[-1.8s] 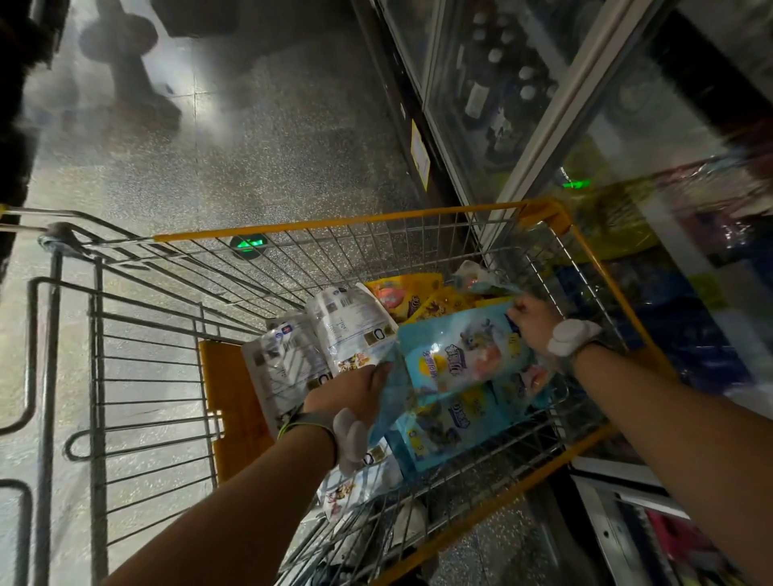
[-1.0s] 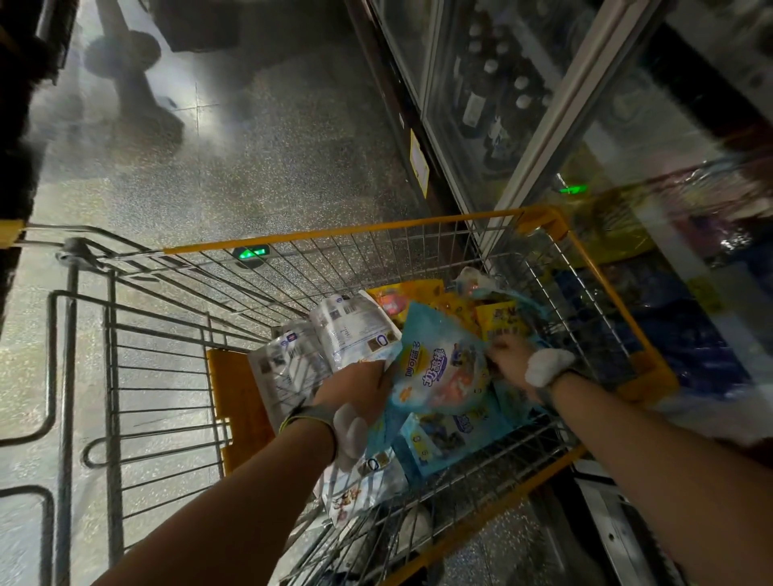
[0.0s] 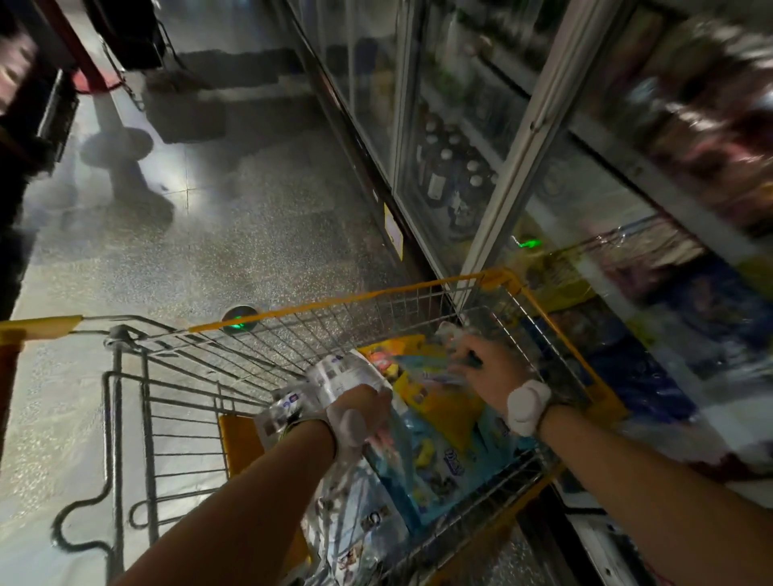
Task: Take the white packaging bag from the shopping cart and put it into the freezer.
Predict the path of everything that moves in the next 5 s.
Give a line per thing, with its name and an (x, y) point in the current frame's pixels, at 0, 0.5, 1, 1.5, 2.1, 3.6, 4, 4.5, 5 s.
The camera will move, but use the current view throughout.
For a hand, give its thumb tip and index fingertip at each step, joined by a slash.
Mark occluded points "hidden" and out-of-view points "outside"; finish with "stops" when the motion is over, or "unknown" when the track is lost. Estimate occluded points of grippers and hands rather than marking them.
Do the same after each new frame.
light blue cheese stick pouches: (413, 387) (449, 364) (505, 348) (686, 330) hidden hidden hidden hidden hidden
left hand: (382, 398)/(376, 420) (426, 333)/(459, 381) (477, 290)/(523, 346) (698, 185)/(760, 280) unknown
right hand: (450, 371)/(451, 359) (477, 352)/(505, 355) (530, 329)/(523, 309) outside unknown

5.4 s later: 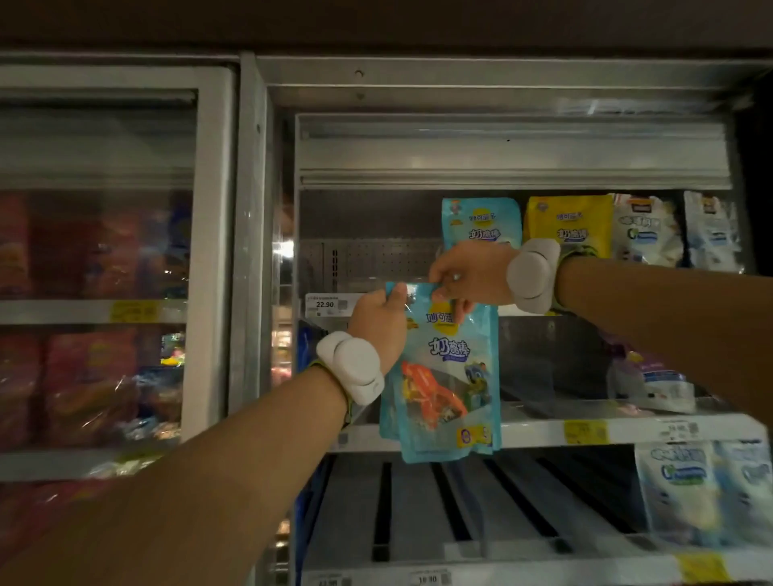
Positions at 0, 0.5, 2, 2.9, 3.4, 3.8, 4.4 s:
light blue cheese stick pouches: (443, 372) (438, 307) (409, 220) (407, 220) (404, 236) (404, 241) (407, 243)
left hand: (401, 280)/(409, 313) (434, 270)/(401, 263) (431, 260)/(384, 196) (429, 259)/(387, 198) (429, 266)/(386, 213) (406, 260)/(385, 228) (403, 257)/(383, 233)
right hand: (430, 295)/(434, 295) (421, 233)/(422, 237) (413, 168)/(410, 156) (419, 169)/(414, 159) (413, 191)/(409, 177) (411, 194)/(409, 190) (408, 189)/(404, 189)

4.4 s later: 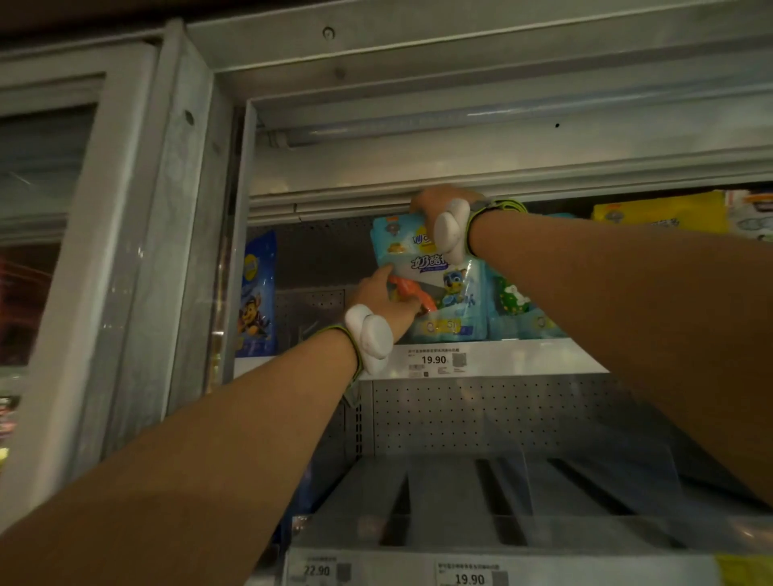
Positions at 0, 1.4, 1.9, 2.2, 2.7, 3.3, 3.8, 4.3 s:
left hand: (422, 294)/(396, 264) (413, 274)/(418, 265) (438, 308)/(433, 311) (435, 310)/(440, 306) (393, 425)/(408, 428) unknown
right hand: (424, 206)/(421, 210) (448, 244)/(440, 227) (492, 309)/(480, 300) (494, 325)/(480, 311) (469, 462)/(443, 448) unknown

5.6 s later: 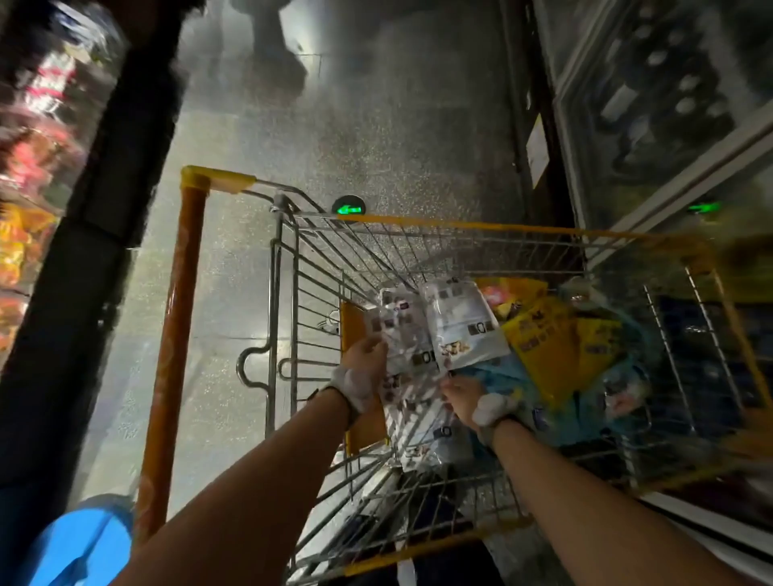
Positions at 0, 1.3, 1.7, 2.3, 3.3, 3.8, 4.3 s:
white and gold cheese stick pouch: (429, 433) (429, 433) (429, 433) (430, 428) (439, 361) (460, 338) (465, 350)
white and gold cheese stick pouch: (401, 336) (401, 327) (419, 301) (408, 313) (403, 311) (407, 322) (411, 337)
left hand: (387, 341)/(388, 342) (405, 326)/(411, 305) (397, 258)/(402, 256) (393, 282)/(397, 283) (383, 302)/(387, 283) (399, 297)/(408, 294) (421, 306)/(434, 303)
right hand: (441, 389)/(439, 393) (409, 317)/(412, 310) (482, 320)/(477, 324) (420, 383)/(422, 376) (471, 309)/(466, 308) (492, 348)/(487, 341) (507, 353)/(501, 341)

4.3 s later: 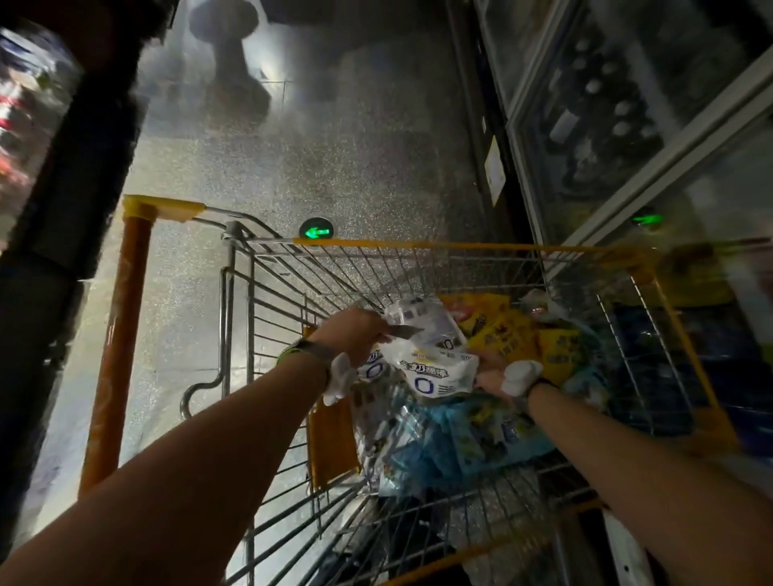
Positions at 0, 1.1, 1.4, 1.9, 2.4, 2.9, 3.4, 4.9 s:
white and gold cheese stick pouch: (432, 369) (436, 407) (500, 445) outside hidden hidden hidden hidden
white and gold cheese stick pouch: (372, 360) (392, 361) (422, 368) (651, 438) outside hidden hidden hidden
left hand: (382, 328)/(395, 324) (433, 284)/(463, 282) (498, 295)/(518, 287) outside unknown
right hand: (470, 370)/(465, 358) (467, 318)/(461, 284) (549, 311)/(554, 304) outside unknown

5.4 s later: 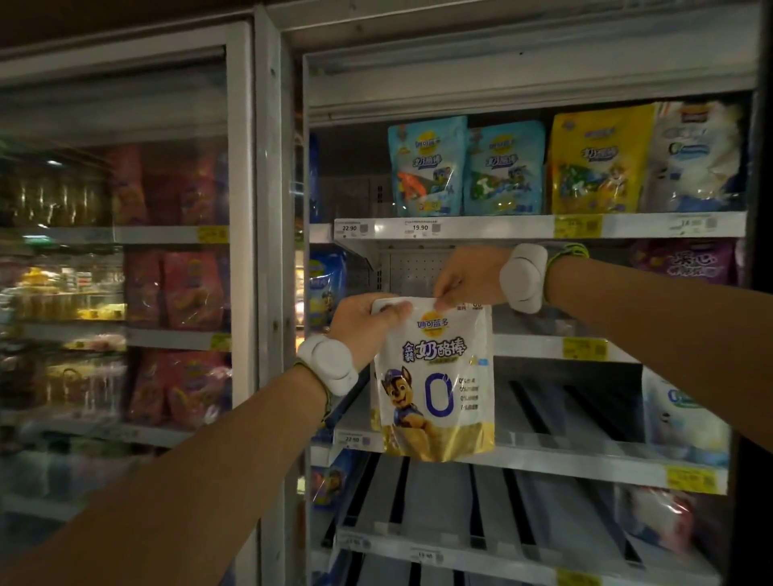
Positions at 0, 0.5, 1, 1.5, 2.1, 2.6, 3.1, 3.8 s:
white and gold cheese stick pouch: (437, 378) (439, 345) (425, 290) (400, 230) (368, 188) (356, 151) (348, 150) (356, 152)
white and gold cheese stick pouch: (369, 398) (384, 373) (380, 323) hidden hidden hidden hidden hidden
left hand: (406, 305)/(411, 300) (408, 276)/(410, 264) (387, 248)/(383, 220) (388, 232)/(364, 196) (393, 195)/(328, 159) (376, 159)/(312, 129) (369, 166)/(312, 133) (375, 168)/(324, 133)
right hand: (434, 304)/(436, 306) (433, 275)/(437, 276) (415, 230)/(419, 231) (392, 169)/(396, 169) (356, 132)/(359, 135) (348, 90)/(347, 91) (358, 96)/(357, 93) (374, 104)/(373, 102)

